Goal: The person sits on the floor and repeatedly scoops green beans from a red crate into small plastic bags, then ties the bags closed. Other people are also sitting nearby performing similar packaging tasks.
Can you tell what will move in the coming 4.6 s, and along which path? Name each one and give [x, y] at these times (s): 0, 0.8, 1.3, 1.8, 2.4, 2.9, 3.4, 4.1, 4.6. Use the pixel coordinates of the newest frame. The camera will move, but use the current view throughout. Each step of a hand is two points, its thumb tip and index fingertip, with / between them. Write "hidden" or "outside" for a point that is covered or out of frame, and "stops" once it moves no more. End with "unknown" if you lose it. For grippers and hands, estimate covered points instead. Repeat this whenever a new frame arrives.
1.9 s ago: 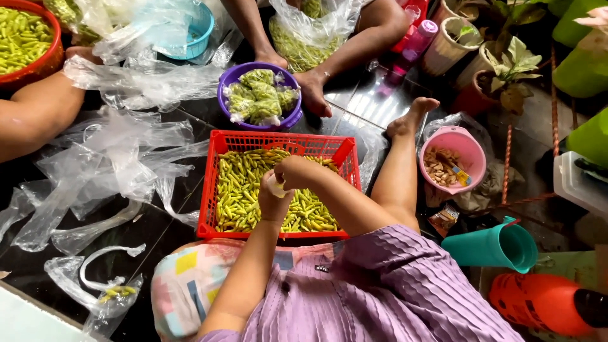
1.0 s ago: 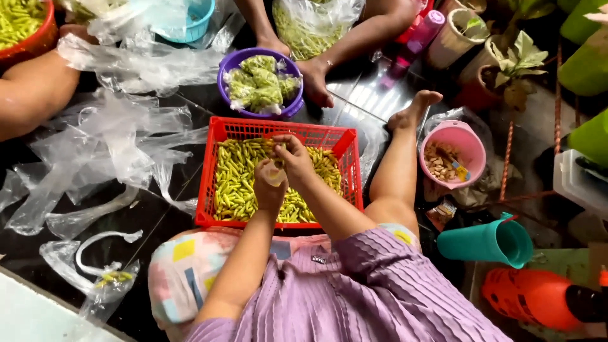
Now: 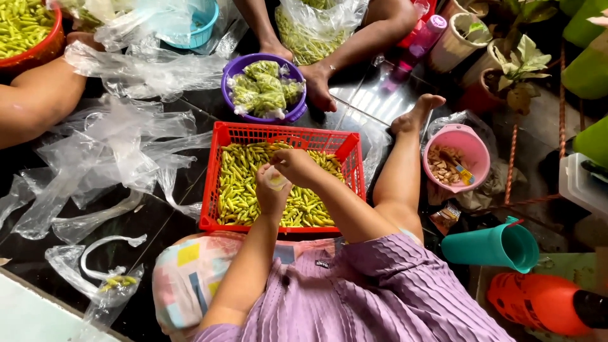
small clear plastic bag: [275, 180] [277, 185] [260, 183] [258, 189] [269, 189] [272, 187] [283, 179] [279, 173] [280, 171]
handful of green beans: hidden hidden hidden hidden hidden hidden [319, 170] [299, 172] [282, 171]
left hand: [292, 182]/[269, 165] [270, 178]/[269, 177] [248, 190]/[253, 180] [252, 196]/[251, 184] [264, 195]/[263, 181] [262, 194]/[265, 184] [274, 183]/[275, 170] [278, 181]/[277, 165] [277, 180]/[276, 164]
right hand: [274, 167]/[270, 164] [291, 178]/[282, 173] [286, 225]/[277, 193] [291, 217]/[288, 194] [295, 213]/[289, 198] [299, 206]/[296, 195] [321, 158]/[312, 152] [296, 159]/[292, 156] [287, 163]/[283, 156]

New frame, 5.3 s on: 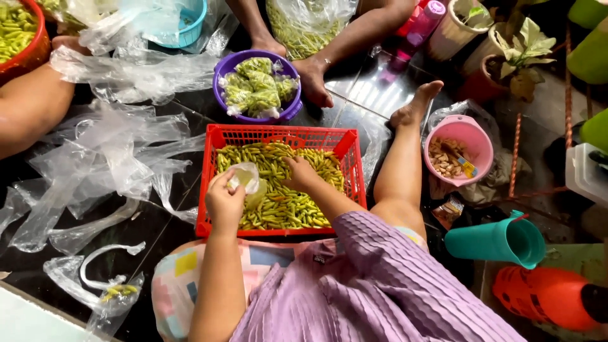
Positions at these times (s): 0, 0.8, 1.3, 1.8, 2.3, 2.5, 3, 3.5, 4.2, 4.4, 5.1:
small clear plastic bag: [247, 181] [246, 186] [252, 186] [287, 178] [291, 178] [289, 179] [282, 178] [280, 179] [280, 180] [278, 187] [266, 191]
handful of green beans: hidden hidden hidden [319, 157] [310, 154] [306, 155] [295, 150] [289, 156] hidden hidden hidden
left hand: [239, 190]/[233, 171] [241, 198]/[234, 179] [246, 197]/[242, 178] [281, 186]/[279, 167] [289, 187]/[285, 169] [288, 186]/[283, 169] [280, 186]/[276, 169] [280, 187]/[275, 169] [276, 189]/[273, 171] [270, 188]/[271, 171] [265, 175]/[256, 167]
right hand: [282, 183]/[283, 159] [268, 184]/[271, 161] [284, 185]/[284, 174] [323, 152]/[322, 137] [313, 146]/[314, 135] [307, 148]/[309, 135] [292, 151]/[296, 136] [296, 154]/[292, 136] [285, 157]/[280, 150] [281, 175]/[277, 164] [284, 168]/[282, 159]

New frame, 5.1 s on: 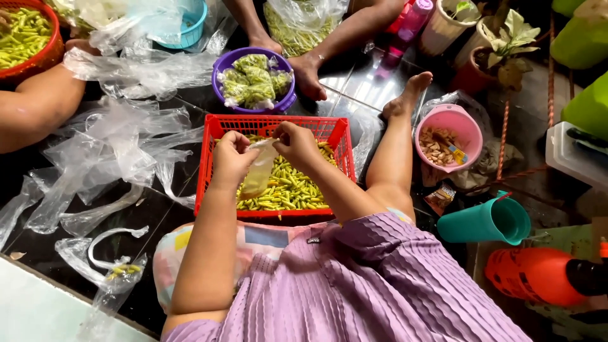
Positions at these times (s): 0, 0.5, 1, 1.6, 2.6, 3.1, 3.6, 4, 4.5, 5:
small clear plastic bag: [258, 168] [262, 170] [259, 173] [255, 173] [262, 153] [276, 170] [272, 188] [263, 176] [311, 165] [260, 146]
left hand: [257, 153]/[249, 146] [247, 156]/[249, 150] [243, 160]/[244, 146] [231, 155]/[238, 153] [263, 167]/[232, 137] [289, 173]/[294, 186] [289, 192]/[282, 192] [271, 167]/[266, 169] [319, 126]/[313, 127] [256, 125]/[252, 122]
right hand: [275, 147]/[273, 138] [266, 155]/[266, 150] [258, 160]/[254, 148] [257, 160]/[264, 158] [258, 134]/[257, 132] [292, 98]/[284, 78] [300, 161]/[300, 165] [315, 154]/[327, 149] [299, 98]/[310, 87] [269, 132]/[268, 140]

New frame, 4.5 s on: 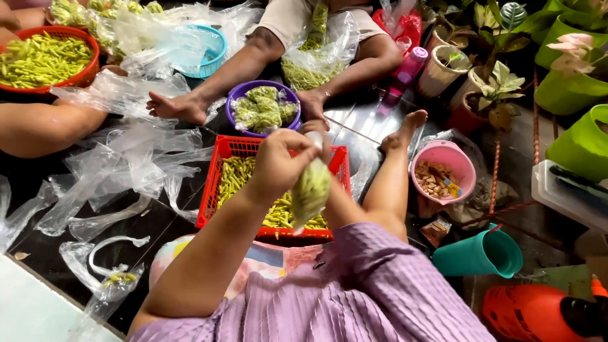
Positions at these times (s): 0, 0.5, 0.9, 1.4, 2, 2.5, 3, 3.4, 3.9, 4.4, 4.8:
small clear plastic bag: [311, 187] [265, 168] [283, 172] [288, 182] [284, 202] [282, 194] [280, 180] [283, 185] [285, 199] [288, 202] [290, 202]
left hand: [319, 151]/[314, 151] [263, 149]/[260, 146] [277, 161]/[278, 154] [271, 178]/[287, 171] [246, 187]/[287, 185] [285, 209]/[287, 194] [305, 229]/[288, 196] [301, 233]/[290, 195] [299, 239]/[292, 193] [283, 235]/[291, 187] [261, 212]/[297, 179]
right hand: [304, 127]/[315, 118] [275, 156]/[273, 162] [285, 152]/[293, 155] [283, 165]/[291, 162] [286, 178]/[281, 176] [283, 172]/[288, 165] [283, 188]/[292, 186] [289, 188]/[290, 187] [287, 182]/[290, 185] [291, 183]/[282, 171] [280, 197]/[282, 174]

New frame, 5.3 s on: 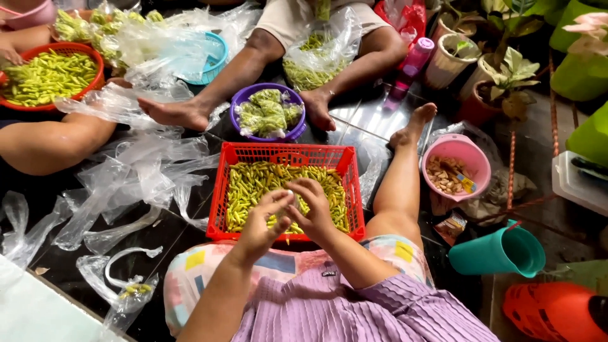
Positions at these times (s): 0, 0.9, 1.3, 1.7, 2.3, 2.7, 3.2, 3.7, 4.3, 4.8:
small clear plastic bag: [89, 210] [89, 210] [89, 210] [89, 210] [100, 149] [217, 172] [278, 207] [286, 205] [293, 196] [264, 183]
left hand: [292, 226]/[297, 197] [226, 200]/[225, 202] [162, 205]/[161, 207] [143, 185]/[139, 188] [113, 160]/[109, 153] [156, 176]/[176, 155] [308, 242]/[278, 214] [284, 228]/[282, 225] [286, 222]/[281, 222] [294, 216]/[279, 212]
right hand: [285, 205]/[285, 183] [275, 146]/[277, 144] [312, 223]/[312, 217] [312, 223]/[311, 220] [313, 221]/[311, 220] [293, 222]/[301, 187] [307, 217]/[306, 213] [300, 232]/[307, 234] [297, 220]/[295, 209] [301, 208]/[301, 193]

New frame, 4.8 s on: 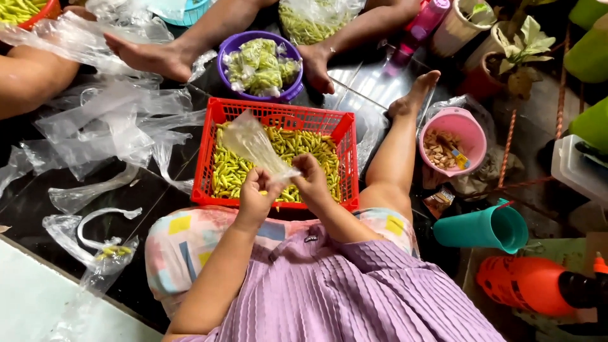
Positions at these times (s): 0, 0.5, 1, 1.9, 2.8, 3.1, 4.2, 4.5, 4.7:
small clear plastic bag: [257, 147] [275, 152] [279, 175] [234, 160] [240, 163] [240, 163] [255, 155] [268, 149] [280, 151]
handful of green beans: hidden hidden hidden hidden hidden hidden hidden [302, 137] [289, 121]
left hand: [287, 185]/[271, 179] [264, 180]/[264, 180] [267, 181]/[276, 173] [227, 169]/[224, 155] [232, 169]/[231, 157] [232, 170]/[231, 158] [250, 167]/[249, 151] [263, 155]/[264, 141] [280, 152]/[278, 137]
right hand: [293, 176]/[295, 160] [288, 178]/[291, 169] [285, 176]/[282, 156] [276, 194]/[267, 154] [285, 199]/[274, 173] [286, 195]/[276, 171] [297, 177]/[296, 163] [297, 151]/[293, 136] [282, 136]/[279, 119]

